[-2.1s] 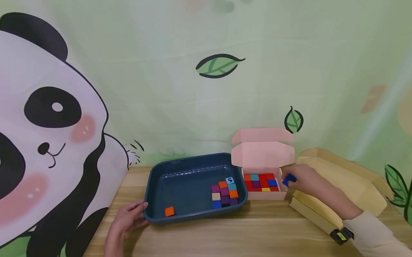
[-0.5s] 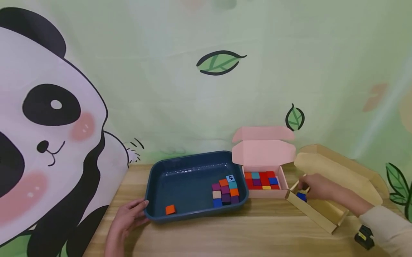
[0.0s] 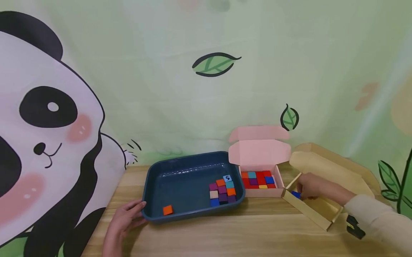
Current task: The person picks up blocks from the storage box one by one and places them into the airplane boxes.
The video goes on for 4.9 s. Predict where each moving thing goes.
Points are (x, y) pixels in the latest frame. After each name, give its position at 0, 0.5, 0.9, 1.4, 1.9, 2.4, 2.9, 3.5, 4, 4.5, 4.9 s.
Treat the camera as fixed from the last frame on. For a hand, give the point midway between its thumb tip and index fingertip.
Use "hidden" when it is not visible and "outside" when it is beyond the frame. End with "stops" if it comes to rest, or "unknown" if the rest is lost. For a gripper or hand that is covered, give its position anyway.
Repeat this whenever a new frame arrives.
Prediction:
orange block: (168, 210) (168, 210) (168, 210) (168, 210) (167, 211) (171, 209) (173, 210) (173, 211) (174, 202) (183, 196) (195, 183)
right hand: (291, 191) (282, 178) (237, 181) (184, 193) (165, 207) (172, 205) (174, 208) (173, 209) (173, 202) (181, 194) (192, 183)

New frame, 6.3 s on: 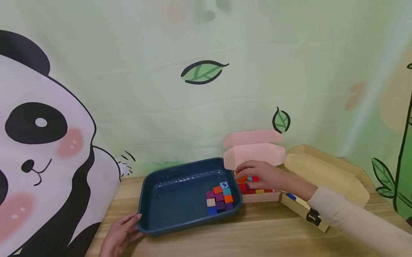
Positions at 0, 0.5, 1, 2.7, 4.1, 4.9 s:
orange block: (242, 178) (260, 179) (288, 181) (294, 193) stops
light blue number 5 block: (224, 185) (224, 185) (224, 185) (224, 185) hidden (210, 186)
right hand: (237, 177) (255, 184) (279, 186) (269, 177) (207, 174) (204, 176)

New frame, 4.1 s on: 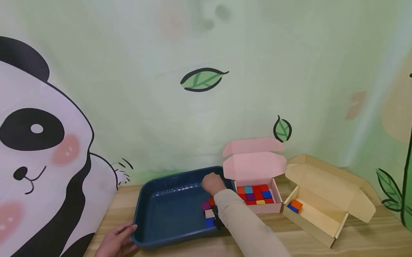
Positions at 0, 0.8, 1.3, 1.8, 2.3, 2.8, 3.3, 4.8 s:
light blue number 5 block: hidden (209, 196) (206, 192) (207, 181) (215, 185) (219, 183) (227, 188) (294, 185)
right hand: (206, 182) (203, 185) (202, 183) (204, 177) (211, 180) (215, 180) (223, 184) (283, 184)

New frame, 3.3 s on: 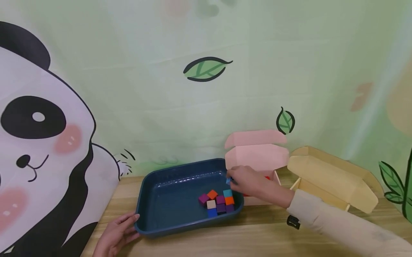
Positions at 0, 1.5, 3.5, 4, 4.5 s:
light blue number 5 block: (229, 181) (296, 178) (300, 190) stops
right hand: (225, 177) (285, 176) (296, 188) (285, 184) (207, 185)

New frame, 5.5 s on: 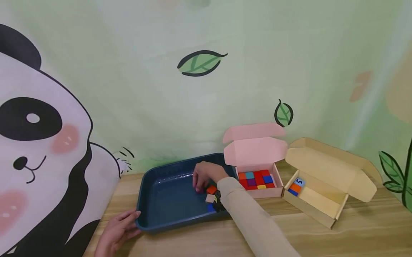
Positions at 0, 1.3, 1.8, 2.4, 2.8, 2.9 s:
purple block: (200, 189) (195, 164) (201, 169) (236, 172) (277, 176) hidden
right hand: (194, 184) (190, 164) (195, 169) (229, 171) (267, 177) unknown

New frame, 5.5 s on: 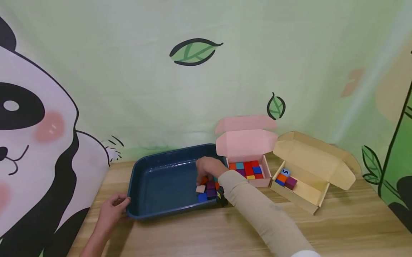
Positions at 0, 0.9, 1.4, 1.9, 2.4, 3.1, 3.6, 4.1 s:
orange block: (204, 181) (205, 175) (202, 169) (215, 172) (263, 177) (304, 185) stops
right hand: (197, 174) (200, 170) (199, 165) (211, 168) (253, 173) (290, 175) (285, 177) unknown

